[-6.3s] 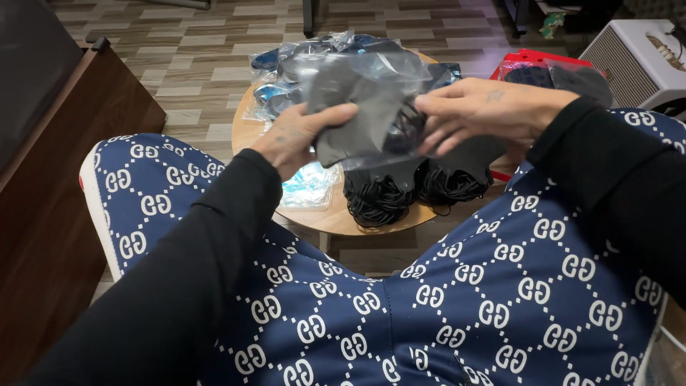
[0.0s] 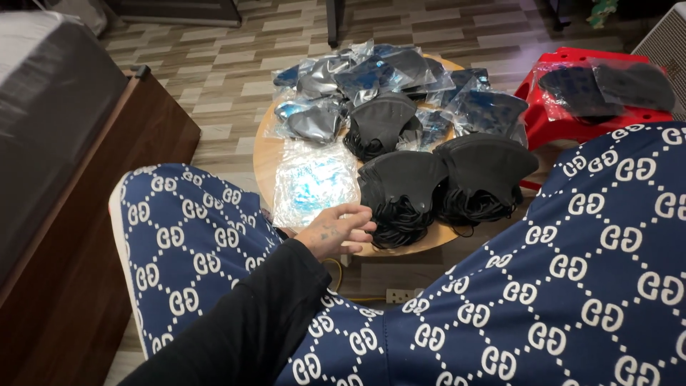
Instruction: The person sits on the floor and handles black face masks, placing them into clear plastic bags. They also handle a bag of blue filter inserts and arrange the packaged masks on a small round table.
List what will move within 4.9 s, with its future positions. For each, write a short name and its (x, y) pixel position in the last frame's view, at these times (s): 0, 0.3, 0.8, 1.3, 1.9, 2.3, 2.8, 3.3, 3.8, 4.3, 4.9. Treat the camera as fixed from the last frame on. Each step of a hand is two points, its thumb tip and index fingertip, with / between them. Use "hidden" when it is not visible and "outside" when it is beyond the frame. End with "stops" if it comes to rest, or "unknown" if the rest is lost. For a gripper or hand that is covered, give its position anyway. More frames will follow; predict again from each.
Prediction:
stack of blue-printed plastic bags: hidden hidden hidden hidden (376, 163) (354, 168) (313, 177) (297, 178) (303, 186) stops
left hand: (372, 212)/(370, 212) (371, 210)/(369, 210) (358, 187)/(362, 186) (369, 106)/(387, 108) (388, 149)/(385, 149) (328, 158)/(324, 154) (310, 173)/(296, 167) (275, 175)/(268, 169) (283, 158)/(282, 139) (349, 204)/(348, 206) (354, 215)/(357, 212)

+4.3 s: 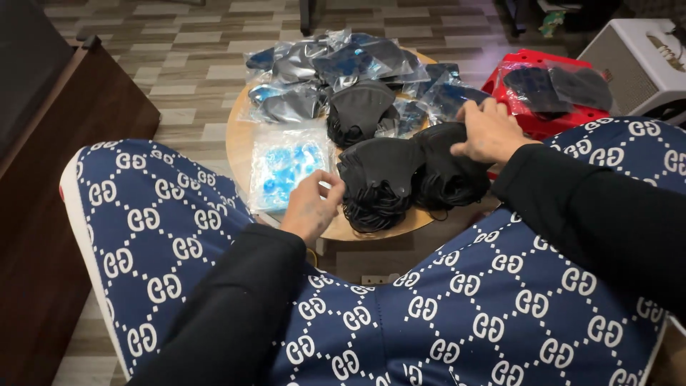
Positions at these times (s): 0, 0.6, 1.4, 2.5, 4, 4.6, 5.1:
small stack of black face masks: (450, 152) (453, 145) (367, 185) (351, 196) (377, 192) (360, 199) (354, 200)
black face mask: hidden hidden hidden (456, 150) (379, 185) hidden hidden
left hand: (344, 182)/(341, 185) (350, 192)/(351, 190) (369, 168)/(365, 178) (343, 173)/(340, 176) (336, 153)/(358, 146) (344, 176)/(341, 187) (341, 176)/(336, 188)
right hand: (451, 151)/(460, 119) (466, 129)/(474, 119) (388, 156)/(386, 147) (472, 131)/(478, 122) (395, 172)/(387, 189) (408, 160)/(409, 163) (463, 153)/(470, 126)

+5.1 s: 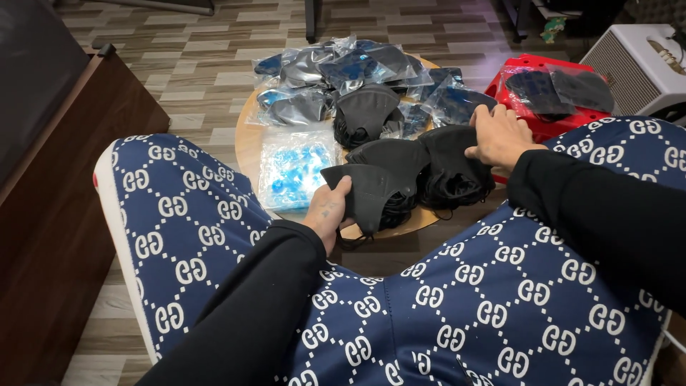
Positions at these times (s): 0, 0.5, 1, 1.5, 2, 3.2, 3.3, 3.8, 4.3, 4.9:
small stack of black face masks: (364, 193) (365, 192) (367, 201) (376, 198) (382, 180) (368, 192) (368, 192) (367, 191) (373, 195) (382, 197)
black face mask: (454, 153) (467, 136) (381, 189) (380, 191) hidden hidden hidden hidden hidden hidden
black face mask: hidden hidden hidden hidden hidden (452, 151) (452, 151) (463, 140) (381, 184) (385, 191)
left hand: (352, 170)/(347, 183) (353, 168)/(347, 180) (377, 162)/(370, 173) (363, 151)/(365, 173) (341, 139)/(360, 134) (355, 169)/(349, 182) (355, 170)/(349, 183) (357, 168)/(351, 181) (368, 161)/(367, 173) (368, 156)/(367, 176)
right hand: (469, 152)/(476, 125) (475, 109)/(472, 106) (383, 170)/(388, 160) (385, 167)/(391, 161) (394, 157)/(388, 175) (467, 150)/(479, 124) (467, 152)/(478, 126) (481, 116)/(483, 109) (395, 169)/(393, 167) (396, 166)/(400, 163)

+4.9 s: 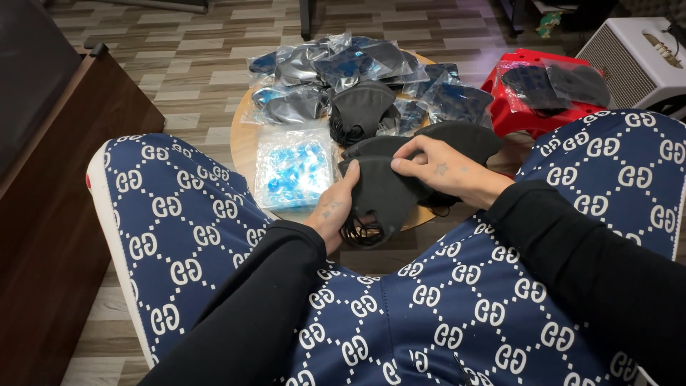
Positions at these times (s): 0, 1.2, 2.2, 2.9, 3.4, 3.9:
small stack of black face masks: (381, 195) (362, 189) (366, 190) (362, 181) (378, 192) (381, 186)
black face mask: hidden (444, 153) (452, 148) (424, 166) (383, 185) (383, 181)
left hand: (367, 154)/(366, 174) (345, 170)/(346, 182) (350, 169)/(348, 178) (349, 163)/(359, 170) (370, 149)/(371, 161) (348, 142)/(366, 149)
right hand: (395, 164)/(398, 161) (439, 144)/(442, 134) (464, 134)/(471, 122) (423, 133)/(418, 138) (386, 168)/(394, 161) (389, 156)/(392, 172)

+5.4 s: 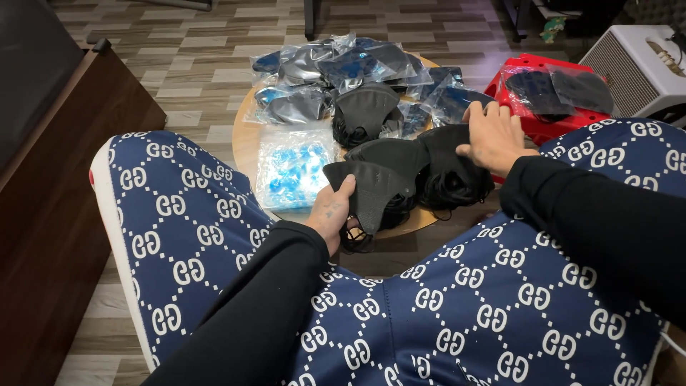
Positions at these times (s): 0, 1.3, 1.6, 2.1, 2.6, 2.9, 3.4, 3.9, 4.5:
small stack of black face masks: (368, 192) (381, 194) (387, 191) (388, 187) (387, 190) (369, 188) (367, 185) (366, 184) (373, 195)
black face mask: (450, 152) (388, 182) (391, 185) (393, 182) hidden hidden hidden hidden hidden
black face mask: hidden (466, 144) (466, 144) (466, 144) (466, 144) (466, 144) (466, 144) (458, 143) (384, 185)
left hand: (357, 169)/(352, 180) (363, 139)/(368, 165) (366, 145)/(368, 162) (349, 141)/(375, 140) (365, 147)/(383, 152) (349, 163)/(353, 175) (348, 159)/(349, 170) (349, 159)/(346, 170) (361, 155)/(360, 166)
right hand: (460, 150)/(470, 121) (392, 168)/(399, 158) (392, 158)/(392, 173) (392, 158)/(392, 184) (387, 153)/(395, 176) (423, 134)/(427, 144) (464, 149)/(474, 119) (474, 121)/(480, 115) (385, 162)/(390, 158)

